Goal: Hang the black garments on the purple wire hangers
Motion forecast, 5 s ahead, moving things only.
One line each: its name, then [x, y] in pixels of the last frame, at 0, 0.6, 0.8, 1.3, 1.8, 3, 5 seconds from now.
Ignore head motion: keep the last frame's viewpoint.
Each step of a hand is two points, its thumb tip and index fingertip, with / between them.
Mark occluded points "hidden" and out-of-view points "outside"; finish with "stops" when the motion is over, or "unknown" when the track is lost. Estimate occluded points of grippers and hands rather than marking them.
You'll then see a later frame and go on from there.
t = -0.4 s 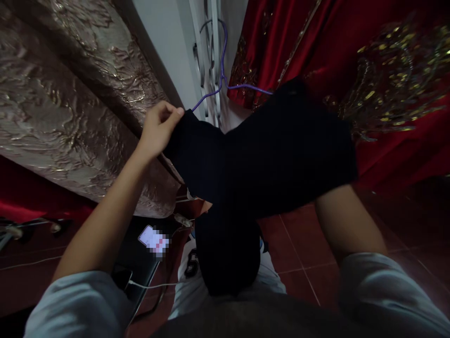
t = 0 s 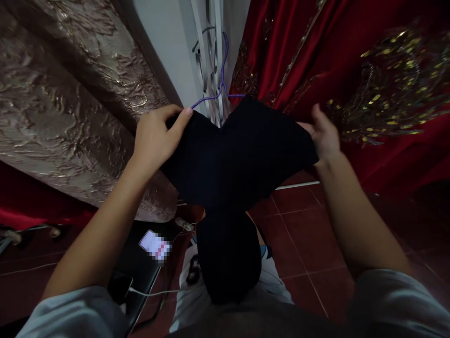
black garment: [229, 183] [226, 208] [214, 232] [212, 192] [220, 186] [224, 179] [217, 194]
purple wire hanger: [222, 99] [199, 121] [187, 172] [168, 127] [216, 103] [203, 110] [203, 110]
left hand: [190, 113]/[188, 118] [190, 123]/[217, 126] [193, 177]/[210, 169] [158, 119]/[151, 108] [209, 180]/[210, 165] [224, 199]/[225, 189] unknown
right hand: [306, 106]/[280, 130] [277, 213]/[271, 202] [254, 197]/[243, 185] [267, 109]/[267, 119] [310, 116]/[304, 121] [222, 190]/[223, 198] [205, 175]/[209, 184]

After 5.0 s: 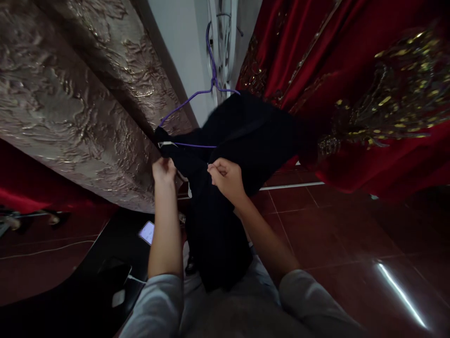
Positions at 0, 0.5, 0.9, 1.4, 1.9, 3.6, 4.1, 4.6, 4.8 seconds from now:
black garment: [221, 188] [224, 227] [221, 216] [213, 212] [217, 204] [242, 154] [209, 212] [216, 174] [219, 164]
purple wire hanger: [214, 99] [214, 99] [214, 99] [214, 99] [214, 99] [203, 89] [176, 145] [254, 94] [249, 72]
right hand: [211, 168]/[214, 177] [224, 189]/[226, 176] [230, 167]/[235, 166] [232, 146]/[230, 149] [255, 139]/[271, 149] [410, 34]/[310, 48] [227, 162]/[229, 121] [273, 144]/[286, 119] [284, 130]/[296, 96]

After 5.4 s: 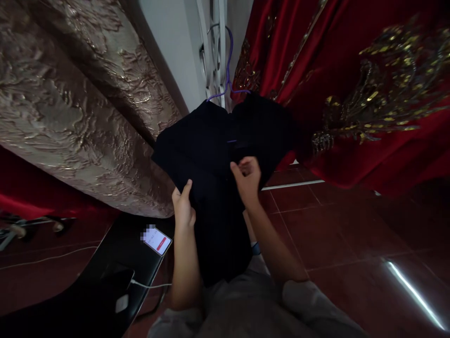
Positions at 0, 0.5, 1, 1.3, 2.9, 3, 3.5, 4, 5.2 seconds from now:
black garment: [219, 174] [222, 166] [221, 168] [222, 167] [225, 184] [226, 194] [220, 222] [227, 204] [218, 197]
left hand: [192, 179]/[189, 176] [201, 186]/[198, 184] [218, 191]/[216, 184] [225, 187]/[227, 188] [197, 157]/[195, 161] [205, 160]/[203, 162] [237, 159]/[243, 163] [214, 177]/[219, 158] [193, 169]/[191, 169]
right hand: [235, 165]/[241, 166] [222, 178]/[223, 187] [227, 188]/[227, 193] [226, 183]/[226, 193] [232, 162]/[230, 170] [249, 169]/[247, 176] [227, 173]/[227, 173] [242, 164]/[241, 148] [237, 126]/[238, 127]

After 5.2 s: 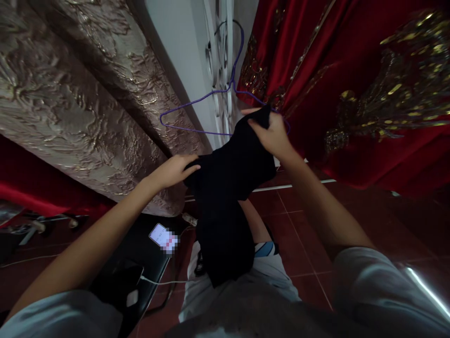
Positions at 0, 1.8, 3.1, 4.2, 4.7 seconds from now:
black garment: [225, 195] [232, 172] [214, 191] [227, 167] [224, 166]
purple wire hanger: [230, 101] [234, 94] [175, 136] [213, 100] [213, 100]
left hand: [200, 168]/[198, 168] [195, 107]/[197, 106] [183, 137]/[177, 128] [219, 182]/[209, 182] [223, 186]/[219, 179]

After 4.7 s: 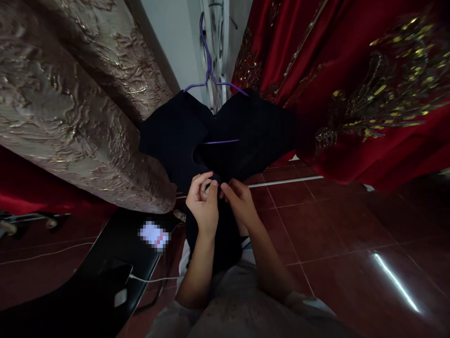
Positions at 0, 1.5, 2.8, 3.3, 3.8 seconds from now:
black garment: [218, 161] [211, 161] [208, 175] [214, 209] [216, 209]
right hand: [221, 185]/[223, 193] [216, 178]/[217, 184] [202, 161]/[207, 166] [238, 178]/[243, 168] [237, 181]/[237, 177]

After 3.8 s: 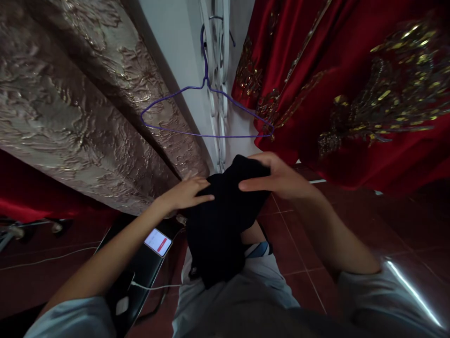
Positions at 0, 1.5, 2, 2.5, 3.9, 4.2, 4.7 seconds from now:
black garment: [219, 216] [232, 176] [227, 175] [229, 178] [220, 176] [220, 161] [217, 177]
purple wire hanger: [207, 100] [214, 92] [216, 96] [188, 113] [261, 94] [239, 66] [232, 98]
left hand: [214, 195]/[208, 192] [182, 115]/[173, 110] [179, 118]/[178, 114] [192, 119]/[189, 120] unknown

